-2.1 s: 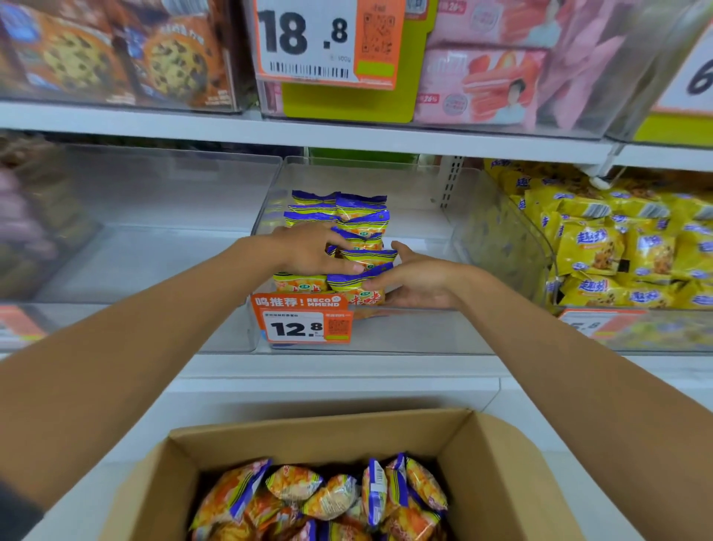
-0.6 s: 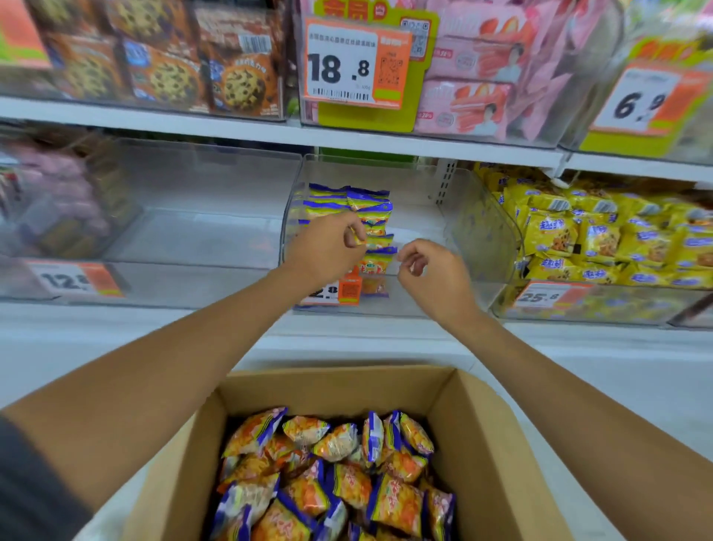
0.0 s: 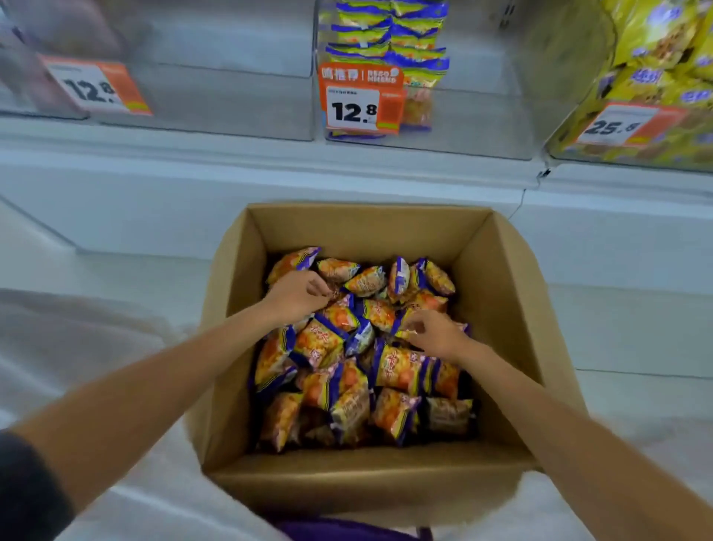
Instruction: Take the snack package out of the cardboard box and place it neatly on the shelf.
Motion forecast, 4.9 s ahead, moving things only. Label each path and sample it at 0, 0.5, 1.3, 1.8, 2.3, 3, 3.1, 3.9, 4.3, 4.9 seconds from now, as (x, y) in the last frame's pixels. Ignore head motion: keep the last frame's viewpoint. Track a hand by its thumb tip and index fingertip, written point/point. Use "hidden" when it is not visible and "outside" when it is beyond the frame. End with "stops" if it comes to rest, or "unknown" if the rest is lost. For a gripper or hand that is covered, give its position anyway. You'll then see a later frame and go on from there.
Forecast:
yellow snack packet with blue edges: (384, 316) (380, 298) (319, 290) (345, 250) (437, 25) (417, 35) (419, 36) (423, 54) (424, 77) (420, 62)
yellow snack packet with blue edges: hidden hidden (372, 305) (366, 256) (460, 33) (447, 49) (450, 48) (491, 43) (495, 47) (493, 33)
left hand: (328, 300)/(328, 296) (362, 303)/(354, 308) (316, 283)/(309, 272) (367, 237)/(357, 237) outside/(442, 11) (418, 29)/(421, 7) (423, 30)/(430, 3) (422, 80)/(425, 75) (418, 92)/(412, 96) (443, 4)/outside
right hand: (410, 337)/(401, 328) (381, 313)/(397, 293) (385, 306)/(382, 298) (373, 252)/(367, 242) (471, 15)/outside (451, 60)/(463, 31) (455, 57)/(465, 30) (487, 48)/(514, 26) (491, 52)/(519, 35) (494, 36)/(525, 4)

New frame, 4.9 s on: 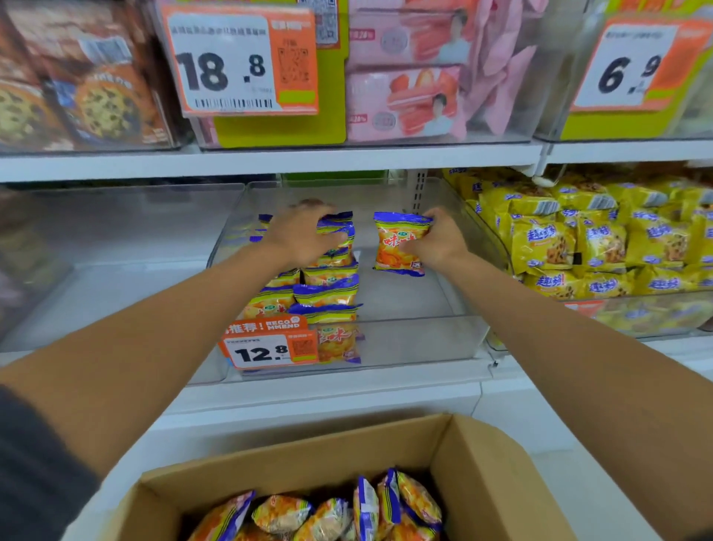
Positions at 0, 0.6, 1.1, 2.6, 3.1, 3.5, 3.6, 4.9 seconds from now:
yellow snack packet with blue edges: (400, 243) (372, 234) (374, 225) stops
yellow snack packet with blue edges: hidden hidden hidden outside outside outside outside (291, 503)
yellow snack packet with blue edges: hidden hidden hidden outside outside outside outside (342, 487)
left hand: (346, 233)/(339, 211) (348, 257)/(344, 231) (348, 248)/(340, 219) outside outside outside outside (350, 474)/(337, 443)
right hand: (401, 247)/(422, 219) (371, 241)/(389, 227) (385, 248)/(389, 227) outside outside outside outside (333, 516)/(334, 437)

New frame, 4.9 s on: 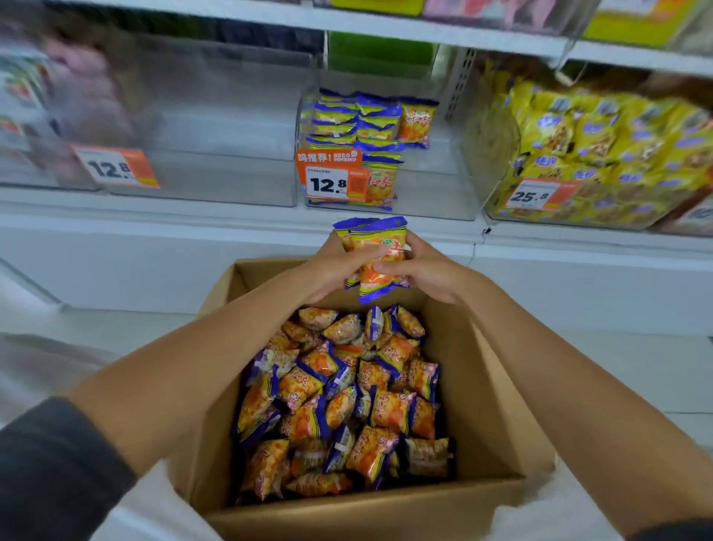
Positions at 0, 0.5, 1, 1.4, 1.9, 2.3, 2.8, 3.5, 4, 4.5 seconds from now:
yellow snack packet with blue edges: (356, 248) (443, 111) (416, 129) (414, 128) (419, 114) stops
yellow snack packet with blue edges: (380, 259) (449, 119) (427, 147) (426, 145) (417, 146) (420, 136) stops
yellow snack packet with blue edges: hidden hidden hidden hidden hidden hidden hidden (344, 353) (322, 342) (317, 351)
left hand: (387, 249)/(379, 238) (420, 100)/(405, 101) (394, 134)/(389, 119) (395, 135)/(390, 119) (395, 135)/(389, 119) (401, 128)/(399, 131) (327, 319)/(319, 327) (322, 341)/(317, 337) (320, 342)/(311, 335) (314, 351)/(310, 336)
right hand: (374, 270)/(375, 240) (425, 125)/(431, 115) (409, 154)/(419, 146) (410, 155)/(422, 142) (413, 156)/(433, 145) (432, 163)/(432, 151) (369, 348)/(361, 338) (360, 341)/(363, 351) (368, 349)/(363, 339) (387, 369)/(387, 357)

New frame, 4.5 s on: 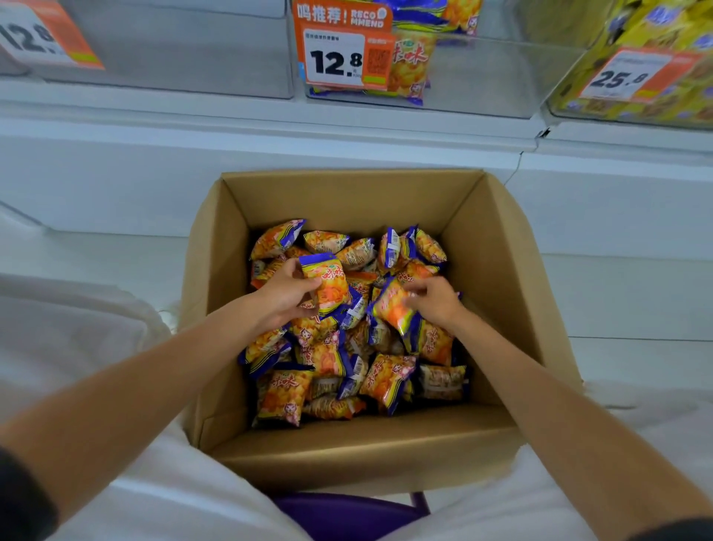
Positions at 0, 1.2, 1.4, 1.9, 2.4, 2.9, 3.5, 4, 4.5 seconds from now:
yellow snack packet with blue edges: (326, 283) outside outside outside stops
yellow snack packet with blue edges: (396, 307) outside outside (473, 14) (470, 25) (469, 22) (466, 33) stops
yellow snack packet with blue edges: hidden hidden hidden hidden hidden hidden (336, 292) (336, 292) (339, 278)
left hand: (323, 283)/(317, 265) outside outside outside outside outside (383, 174)/(383, 179) (312, 289)/(309, 290) (361, 295)/(346, 258)
right hand: (404, 301)/(404, 287) (445, 21)/outside outside (451, 39)/(454, 9) (460, 45)/outside (468, 37)/outside (415, 209)/(404, 199) (364, 330)/(354, 295) (343, 264)/(342, 286)

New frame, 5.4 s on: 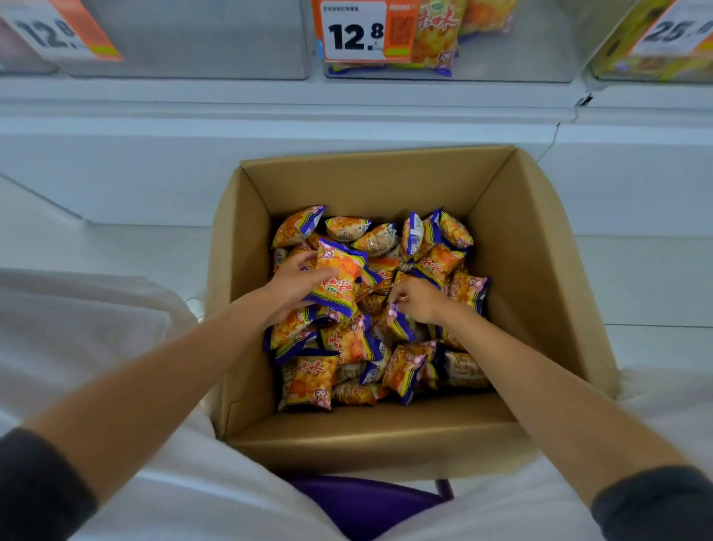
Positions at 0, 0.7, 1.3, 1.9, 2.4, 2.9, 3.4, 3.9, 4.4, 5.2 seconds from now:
yellow snack packet with blue edges: (338, 277) (344, 253) (367, 186) outside outside outside outside outside stops
yellow snack packet with blue edges: (398, 321) (377, 224) (399, 181) outside outside (506, 25) (487, 37) (497, 25) stops
yellow snack packet with blue edges: hidden hidden hidden hidden hidden hidden hidden hidden (337, 304) (357, 281)
left hand: (339, 271)/(321, 255) (335, 205)/(349, 224) (396, 207)/(379, 155) outside outside outside outside outside (361, 242)/(359, 251) (358, 273)/(339, 268)
right hand: (398, 305)/(391, 309) (410, 215)/(405, 212) (394, 219)/(388, 170) outside outside outside (471, 5)/outside outside (411, 253)/(404, 250) (368, 285)/(371, 269)

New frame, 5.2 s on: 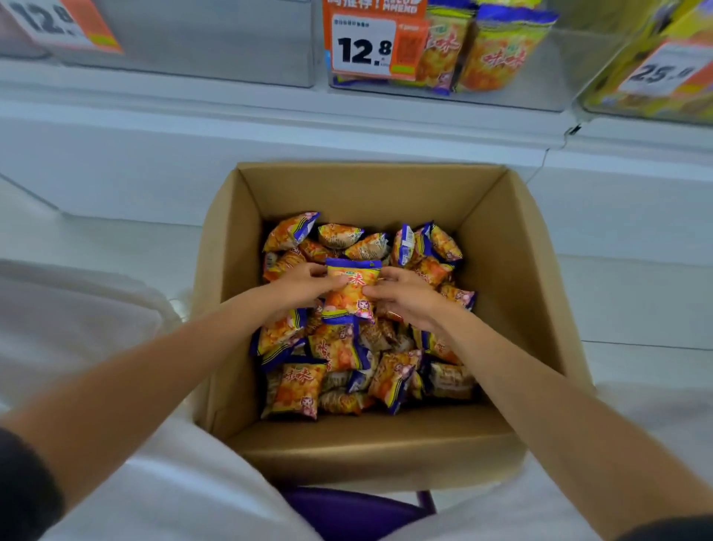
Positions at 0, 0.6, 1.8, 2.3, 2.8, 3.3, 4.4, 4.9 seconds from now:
yellow snack packet with blue edges: (351, 290) (337, 297) (382, 229) (489, 59) outside outside outside outside
yellow snack packet with blue edges: (394, 377) (389, 379) (396, 212) (495, 77) outside outside outside outside
left hand: (352, 281)/(331, 275) (344, 293)/(333, 286) (399, 252)/(383, 186) (479, 146)/(485, 35) outside outside outside outside
right hand: (360, 294)/(363, 278) (388, 372)/(396, 364) (403, 248)/(381, 179) (473, 137)/(482, 28) outside outside outside outside

